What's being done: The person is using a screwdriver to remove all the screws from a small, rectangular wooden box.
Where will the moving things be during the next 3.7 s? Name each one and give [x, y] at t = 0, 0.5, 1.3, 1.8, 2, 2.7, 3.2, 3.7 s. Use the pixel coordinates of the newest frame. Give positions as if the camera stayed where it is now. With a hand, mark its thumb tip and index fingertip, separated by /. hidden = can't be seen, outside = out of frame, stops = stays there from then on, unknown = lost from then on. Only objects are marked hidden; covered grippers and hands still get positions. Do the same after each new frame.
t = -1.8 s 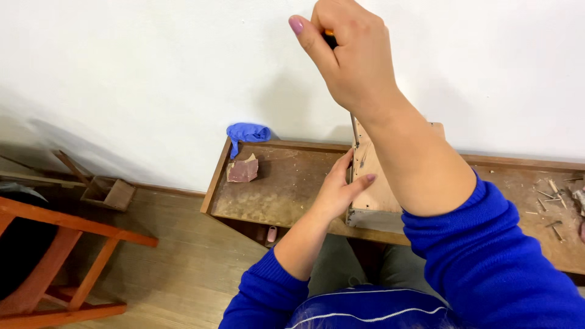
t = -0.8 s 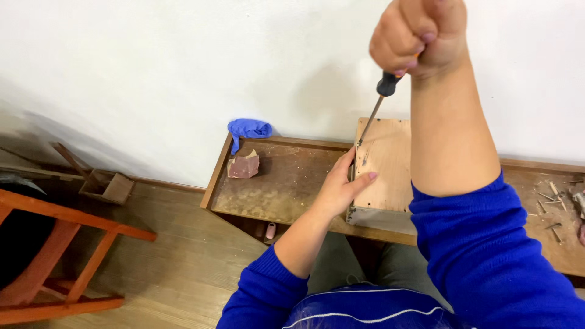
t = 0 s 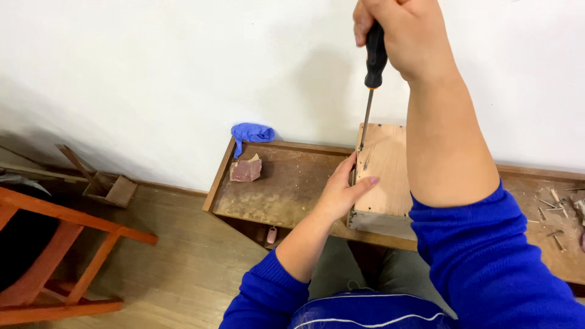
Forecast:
black and orange screwdriver: [373, 80] [384, 79] [362, 79] [359, 85] [358, 87] [359, 85] [368, 80] [364, 73]
right hand: [367, 3]/[375, 29] [398, 3]/[405, 21] [353, 13]/[349, 32] unknown

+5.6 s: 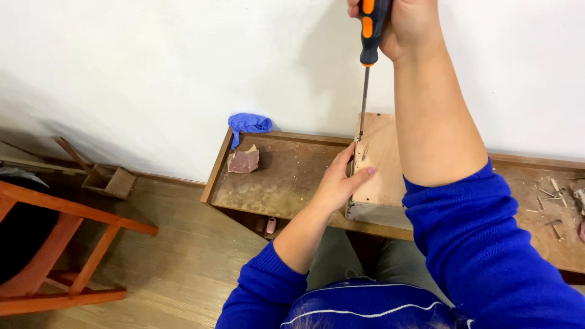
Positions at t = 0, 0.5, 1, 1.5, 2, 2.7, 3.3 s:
black and orange screwdriver: hidden [359, 55] [491, 51] outside outside outside outside
left hand: [373, 168]/[358, 140] [372, 169]/[357, 141] [363, 136]/[363, 133] [317, 131]/[308, 139] [333, 137]/[318, 143] [557, 193]/[566, 192] [449, 240]/[467, 207]

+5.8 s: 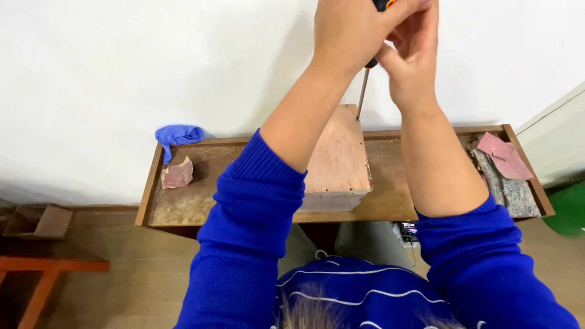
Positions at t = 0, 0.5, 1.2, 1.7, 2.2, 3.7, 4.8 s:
black and orange screwdriver: [371, 60] [375, 58] [369, 56] [364, 28] [357, 37] [373, 36] [358, 26]
left hand: outside/[386, 8] outside/[390, 13] [403, 22]/[370, 24] outside/[354, 18] [376, 8]/[363, 7] [379, 45]/[370, 33] [362, 37]/[366, 22]
right hand: [375, 39]/[399, 10] [370, 31]/[392, 4] [374, 46]/[384, 33] [360, 93]/[371, 103] [365, 111]/[369, 120] [368, 24]/outside outside

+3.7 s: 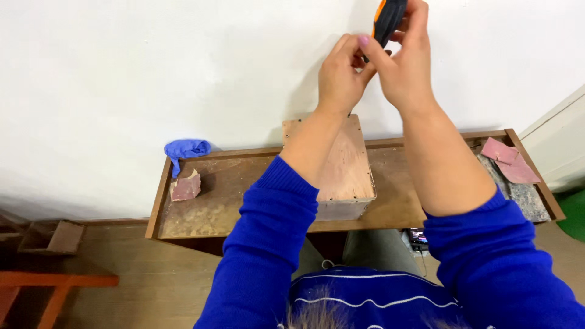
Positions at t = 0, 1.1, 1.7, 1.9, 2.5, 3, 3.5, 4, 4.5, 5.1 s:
black and orange screwdriver: [375, 48] [359, 38] [360, 41] [359, 38] [357, 42] [363, 46] [362, 48] [330, 40] [336, 44] [336, 44]
small metal screw: [348, 116] hidden hidden hidden hidden hidden hidden hidden [354, 97] hidden
left hand: [381, 56]/[372, 45] [364, 49]/[367, 35] [366, 50]/[360, 43] [360, 49]/[361, 34] [366, 51]/[361, 37] [371, 53]/[365, 40] [376, 56]/[369, 41] [340, 40]/[338, 32] [344, 45]/[340, 38] [345, 43]/[341, 36]
right hand: [369, 36]/[398, 9] outside [351, 14]/outside [364, 12]/outside [365, 8]/outside [362, 9]/outside [362, 12]/outside [347, 109]/[361, 117] [367, 101]/[361, 98] [468, 167]/[467, 163]

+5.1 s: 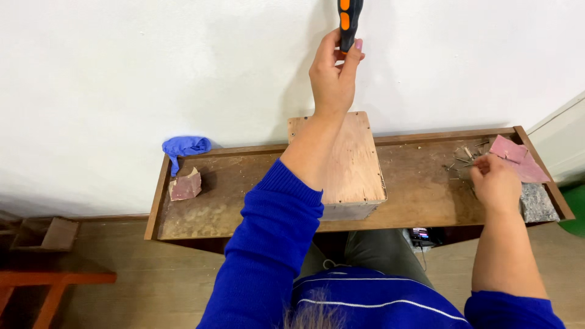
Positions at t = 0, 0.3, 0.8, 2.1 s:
black and orange screwdriver: [346, 42] [362, 47] [350, 47] [358, 36]
left hand: [357, 42]/[352, 34] [372, 50]/[363, 51] [364, 58]/[352, 60] [363, 43]/[364, 33]
right hand: [475, 169]/[474, 165] [459, 144]/[464, 138] outside outside/[373, 8]

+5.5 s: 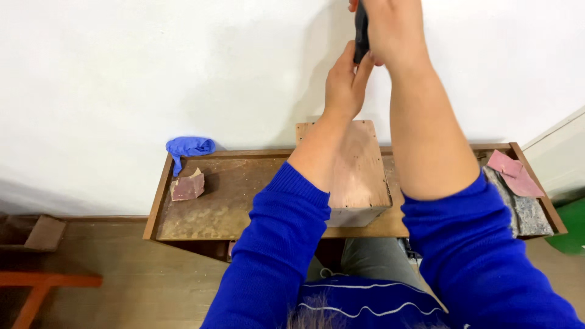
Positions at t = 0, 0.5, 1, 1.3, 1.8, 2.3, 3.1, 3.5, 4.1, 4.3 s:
black and orange screwdriver: [361, 52] [364, 49] [361, 59] [367, 54] [365, 50] [368, 50] [377, 62] [379, 45] [388, 53] [387, 42]
left hand: [371, 54]/[366, 65] [373, 56]/[368, 65] [376, 62]/[368, 66] [381, 57]/[377, 60] [373, 55]/[373, 60] [377, 55]/[375, 48] [393, 60]/[371, 66] [383, 54]/[389, 44] [392, 60]/[402, 50] [390, 54]/[394, 46]

